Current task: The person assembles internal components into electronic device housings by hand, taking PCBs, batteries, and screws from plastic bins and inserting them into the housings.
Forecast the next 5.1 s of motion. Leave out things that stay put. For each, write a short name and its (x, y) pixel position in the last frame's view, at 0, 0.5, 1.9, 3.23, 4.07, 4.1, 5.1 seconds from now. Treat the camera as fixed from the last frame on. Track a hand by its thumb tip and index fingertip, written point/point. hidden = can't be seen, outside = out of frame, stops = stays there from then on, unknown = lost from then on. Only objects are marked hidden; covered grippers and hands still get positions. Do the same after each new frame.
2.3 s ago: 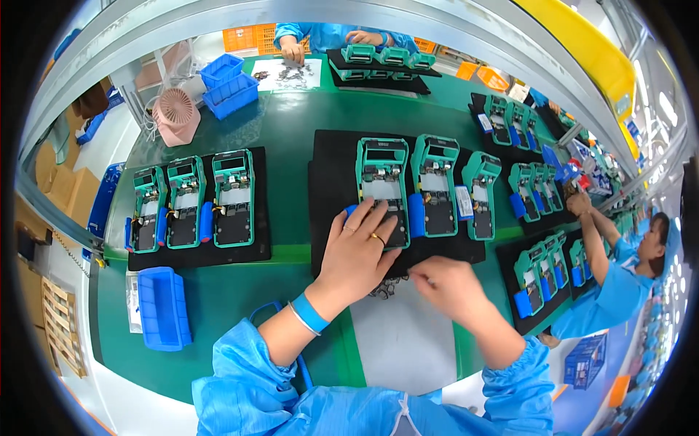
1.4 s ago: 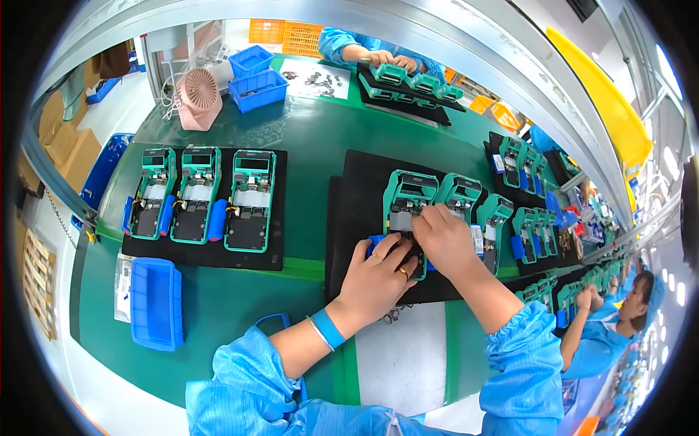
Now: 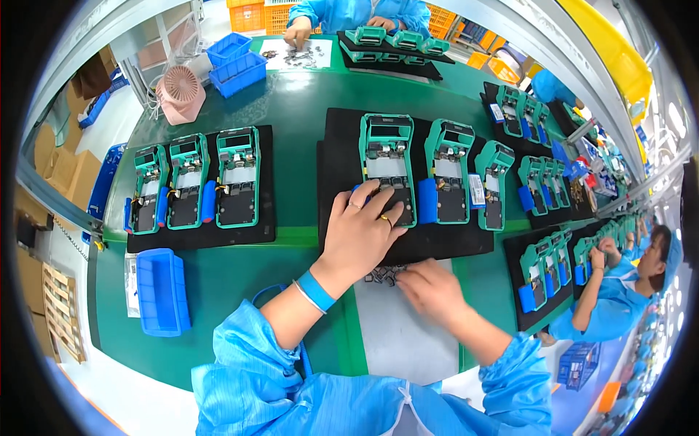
left hand: (398, 232)/(399, 207) (392, 231)/(393, 207) (428, 233)/(447, 204) (428, 226)/(441, 199) (468, 234)/(481, 206) stops
right hand: (403, 281)/(402, 275) (421, 282)/(424, 279) (449, 185)/(450, 180) (419, 287)/(419, 283) (486, 193)/(486, 189) stops

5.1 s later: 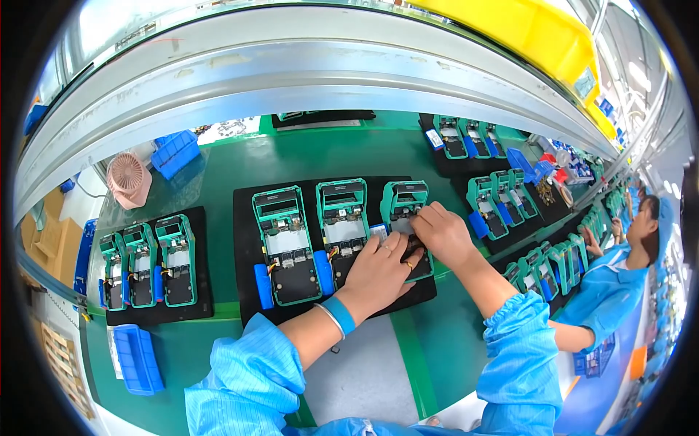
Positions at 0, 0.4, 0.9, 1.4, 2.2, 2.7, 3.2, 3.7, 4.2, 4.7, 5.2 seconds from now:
black foam tray with three green housings, one with a white-labelled battery: (344, 245) (344, 245) (331, 248) (401, 292) (514, 308) (531, 292) (514, 294) stops
left hand: (409, 282)/(421, 249) (407, 278)/(416, 245) (246, 267)/(229, 240) (315, 319)/(306, 300) (443, 346)/(443, 326) (330, 317)/(332, 294) (299, 299)/(295, 269) (294, 303)/(295, 281) (304, 304)/(298, 283) (306, 306)/(303, 284) unknown
right hand: (422, 232)/(421, 227) (419, 222)/(422, 213) (413, 229)/(410, 214) (473, 274)/(471, 261) (446, 350)/(452, 337) (496, 321)/(494, 310) (354, 348)/(341, 343) (364, 363)/(360, 359) (367, 364)/(361, 360) (316, 266)/(311, 262) (320, 252)/(316, 250)

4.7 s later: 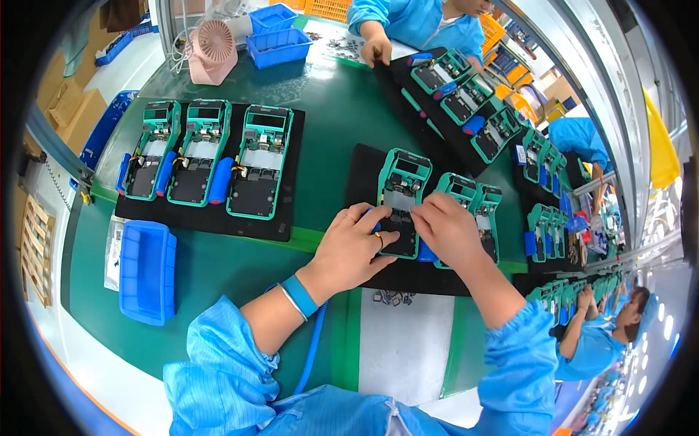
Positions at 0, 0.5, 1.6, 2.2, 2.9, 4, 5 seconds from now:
right hand: (418, 223)/(418, 218) (413, 210)/(414, 207) (407, 305)/(405, 295) (407, 317)/(406, 310) (459, 242)/(460, 236) (447, 229)/(451, 226) (436, 311)/(440, 309)

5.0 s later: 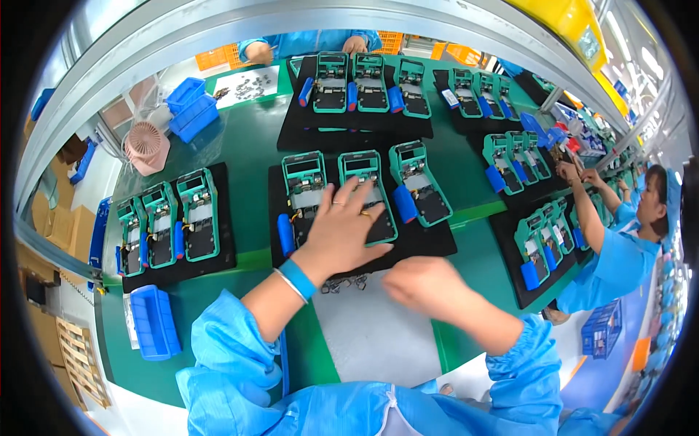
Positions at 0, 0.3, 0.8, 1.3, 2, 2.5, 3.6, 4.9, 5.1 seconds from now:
black foam tray with three green housings and blue batteries: (363, 213) (363, 213) (363, 213) (363, 213) (362, 211) (358, 211) (450, 301) (485, 296) (483, 292)
small dark metal clip: (387, 282) (460, 205) (416, 186) (416, 180) hidden hidden hidden hidden hidden
left hand: (387, 246)/(385, 208) (432, 230)/(432, 200) (419, 239)/(427, 219) (423, 238)/(427, 219) (391, 259)/(404, 229) (256, 215)/(256, 211) (367, 326)/(359, 317) (435, 326)/(418, 313) (437, 324)/(422, 312)
right hand: (395, 286)/(398, 283) (446, 201)/(445, 194) (424, 194)/(423, 190) (426, 188)/(425, 184) (429, 201)/(430, 201) (440, 228)/(443, 217) (507, 307)/(517, 296) (512, 273)/(526, 252) (516, 264)/(526, 243)

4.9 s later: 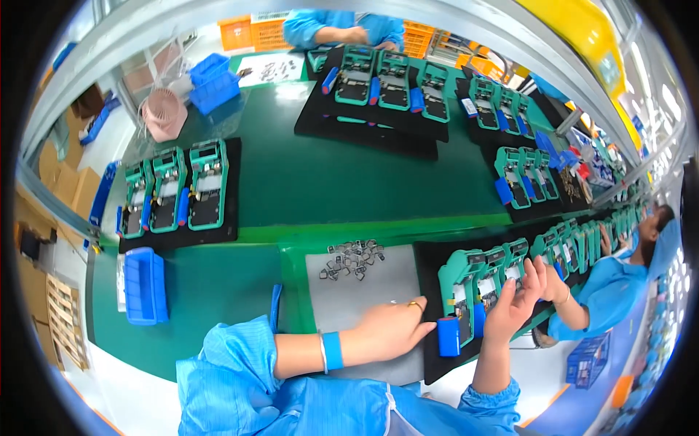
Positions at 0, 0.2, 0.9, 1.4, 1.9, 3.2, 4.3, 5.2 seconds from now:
black foam tray with three green housings and blue batteries: (486, 300) (487, 297) (458, 302) stops
stack of two black foam trays with green housings: (380, 100) (380, 100) (378, 119) (376, 128) (363, 169) stops
small dark metal clip: hidden hidden hidden hidden hidden (379, 286) (340, 153) (340, 148)
left hand: (431, 326)/(415, 311) (433, 325)/(419, 311) (304, 117)/(290, 110) (301, 128)/(286, 125) (280, 218)/(257, 200) (335, 213)/(334, 186) (345, 218)/(343, 198) (346, 216)/(344, 198)
right hand: (513, 282)/(530, 263) (518, 274)/(530, 255) (451, 135)/(450, 143) (441, 144)/(444, 155) (444, 179)/(446, 197) (384, 293)/(385, 289) (347, 154)/(346, 153) (354, 150)/(354, 149)

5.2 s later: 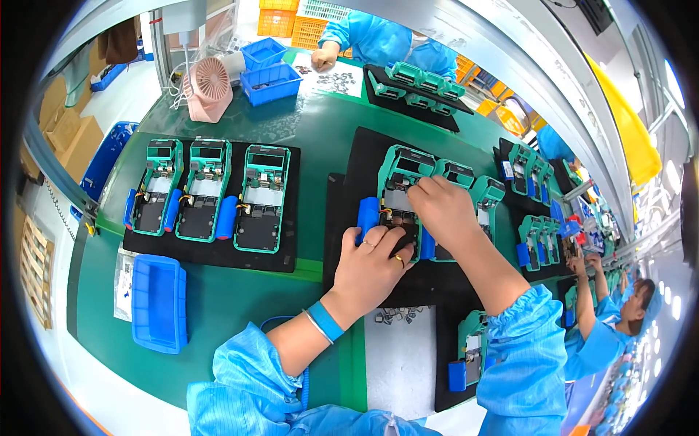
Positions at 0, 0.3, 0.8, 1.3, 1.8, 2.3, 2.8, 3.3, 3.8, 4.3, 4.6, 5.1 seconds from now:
black foam tray with three green housings and blue batteries: (472, 347) (472, 347) (472, 347) (498, 343) (527, 328) (560, 316) stops
left hand: (404, 265)/(409, 249) (404, 266)/(408, 250) (405, 265)/(409, 249) (397, 258)/(406, 240) (387, 258)/(395, 241) (398, 262)/(406, 245) (403, 265)/(408, 248) (403, 261)/(409, 244) (400, 259)/(407, 242) (434, 262)/(444, 230) (438, 266)/(447, 232) (440, 265)/(446, 233)
right hand: (422, 202)/(424, 201) (414, 200)/(417, 198) (431, 240)/(437, 237) (432, 363)/(431, 345) (479, 343)/(479, 328) (490, 297)/(494, 284) (416, 195)/(418, 194) (431, 322)/(433, 319) (410, 328)/(411, 324) (435, 309)/(436, 306) (459, 221)/(462, 222) (455, 217)/(458, 216)

